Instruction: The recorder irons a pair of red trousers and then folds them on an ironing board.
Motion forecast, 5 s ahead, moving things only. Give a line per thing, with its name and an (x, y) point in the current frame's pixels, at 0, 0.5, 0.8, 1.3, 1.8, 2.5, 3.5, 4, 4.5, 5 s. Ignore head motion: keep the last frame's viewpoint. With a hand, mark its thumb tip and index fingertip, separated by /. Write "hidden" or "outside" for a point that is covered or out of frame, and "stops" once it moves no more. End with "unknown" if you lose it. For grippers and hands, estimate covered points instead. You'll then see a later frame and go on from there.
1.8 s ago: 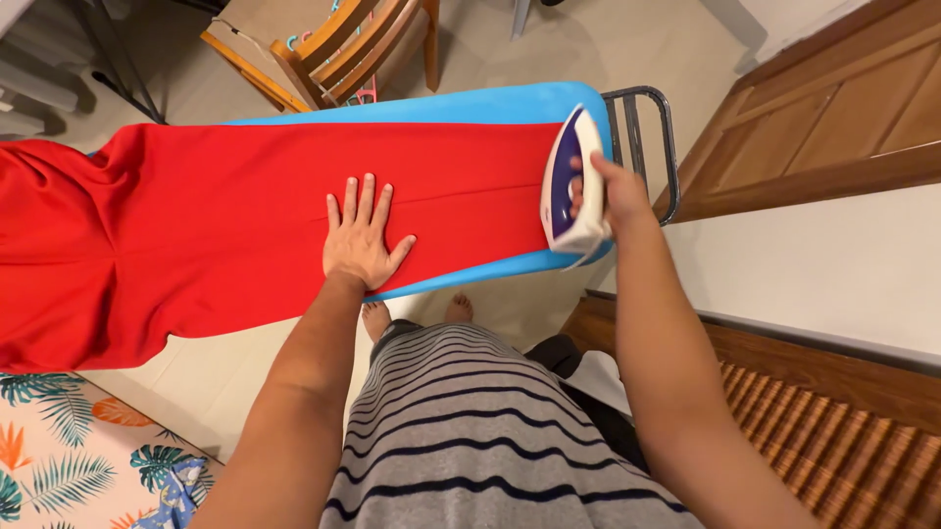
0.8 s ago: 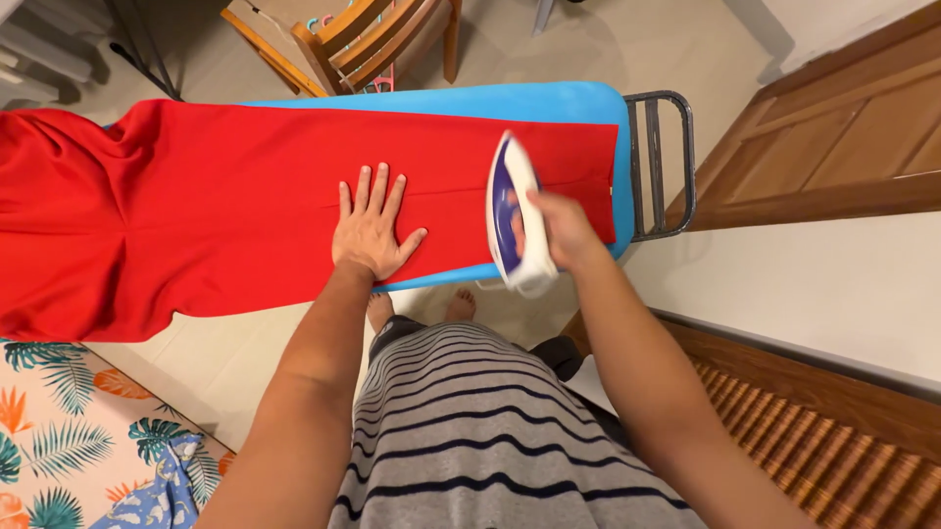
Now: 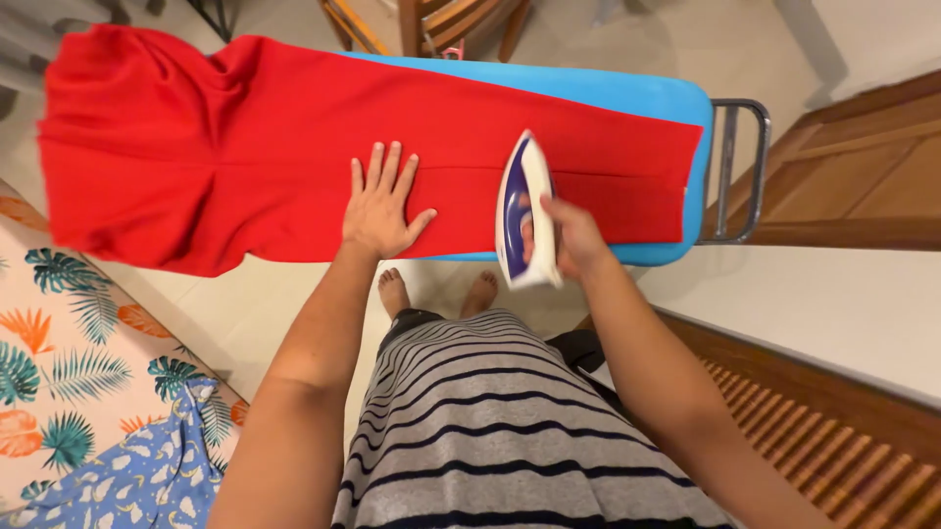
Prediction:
white and purple iron: (525, 213) (443, 245) (415, 214) (387, 208) (401, 166) (397, 200) (431, 159) (450, 152) (468, 157) (513, 170)
left hand: (434, 214)/(411, 155) (375, 212)/(350, 158) (357, 205)/(353, 159) (348, 203)/(345, 156) (345, 203)/(343, 154) (350, 201)/(348, 152) (381, 192)/(376, 143) (392, 194)/(391, 143) (414, 197)/(408, 144) (424, 194)/(414, 140)
right hand: (548, 195)/(522, 203) (460, 229)/(441, 239) (431, 197)/(412, 207) (399, 192)/(383, 199) (424, 131)/(402, 144) (418, 169)/(398, 182) (450, 120)/(433, 133) (465, 118)/(449, 130) (484, 127)/(469, 137) (532, 141)/(517, 150)

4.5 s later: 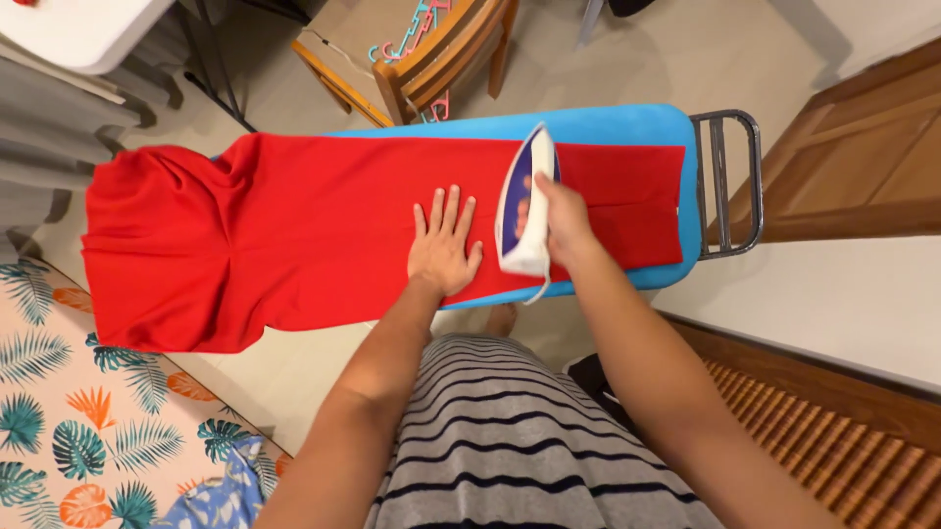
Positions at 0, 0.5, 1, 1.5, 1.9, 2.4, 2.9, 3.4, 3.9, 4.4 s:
white and purple iron: (526, 203) (571, 209) (603, 225) (637, 241) (657, 244) (679, 288) (624, 279) (570, 259) (526, 236) (474, 241)
left hand: (478, 244)/(467, 197) (487, 242)/(472, 193) (546, 257)/(531, 199) (553, 259)/(534, 200) (555, 262)/(536, 201) (560, 264)/(542, 204) (546, 267)/(526, 207) (490, 262)/(454, 209) (450, 212)/(431, 176) (384, 160)/(376, 150)
right hand: (540, 174)/(525, 184) (586, 180)/(572, 190) (622, 199)/(604, 208) (658, 217)/(637, 224) (681, 220)/(660, 227) (701, 267)/(669, 272) (641, 260)/(610, 271) (587, 233)/(557, 246) (546, 206)/(517, 221) (490, 215)/(464, 229)

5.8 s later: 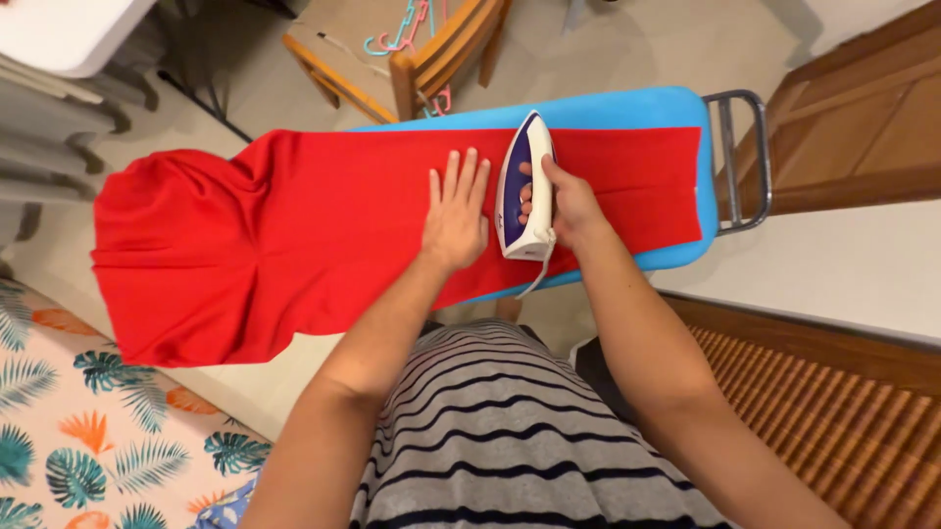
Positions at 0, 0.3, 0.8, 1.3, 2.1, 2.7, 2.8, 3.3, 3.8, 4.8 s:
white and purple iron: (526, 188) (596, 176) (675, 211) (616, 219) (440, 279) (373, 272) (373, 293) (358, 294) (397, 255) (599, 187)
left hand: (482, 220)/(482, 159) (525, 218)/(507, 166) (526, 207)/(505, 151) (521, 251)/(499, 201) (364, 290)/(372, 308) (325, 296)/(331, 303) (326, 295)/(330, 307) (333, 295)/(338, 303) (355, 296)/(356, 317) (544, 232)/(525, 177)
right hand: (549, 156)/(522, 169) (620, 144)/(588, 158) (693, 189)/(662, 200) (624, 195)/(591, 211) (458, 246)/(436, 262) (396, 234)/(376, 247) (395, 258)/(376, 273) (376, 258)/(361, 270) (416, 212)/(398, 224) (628, 147)/(592, 159)

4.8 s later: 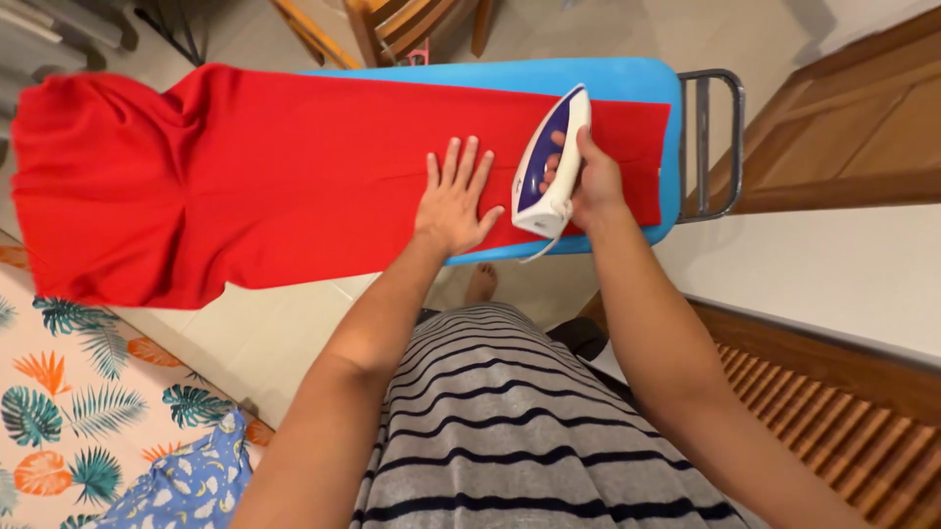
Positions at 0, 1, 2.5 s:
white and purple iron: (551, 165) (745, 135) (716, 160)
red trousers: (301, 181) (375, 149) (274, 173)
left hand: (499, 210)/(482, 151) (688, 158)/(649, 143) (302, 179)/(276, 149)
right hand: (588, 126)/(553, 138) (764, 106)/(734, 126) (378, 210)/(375, 154)

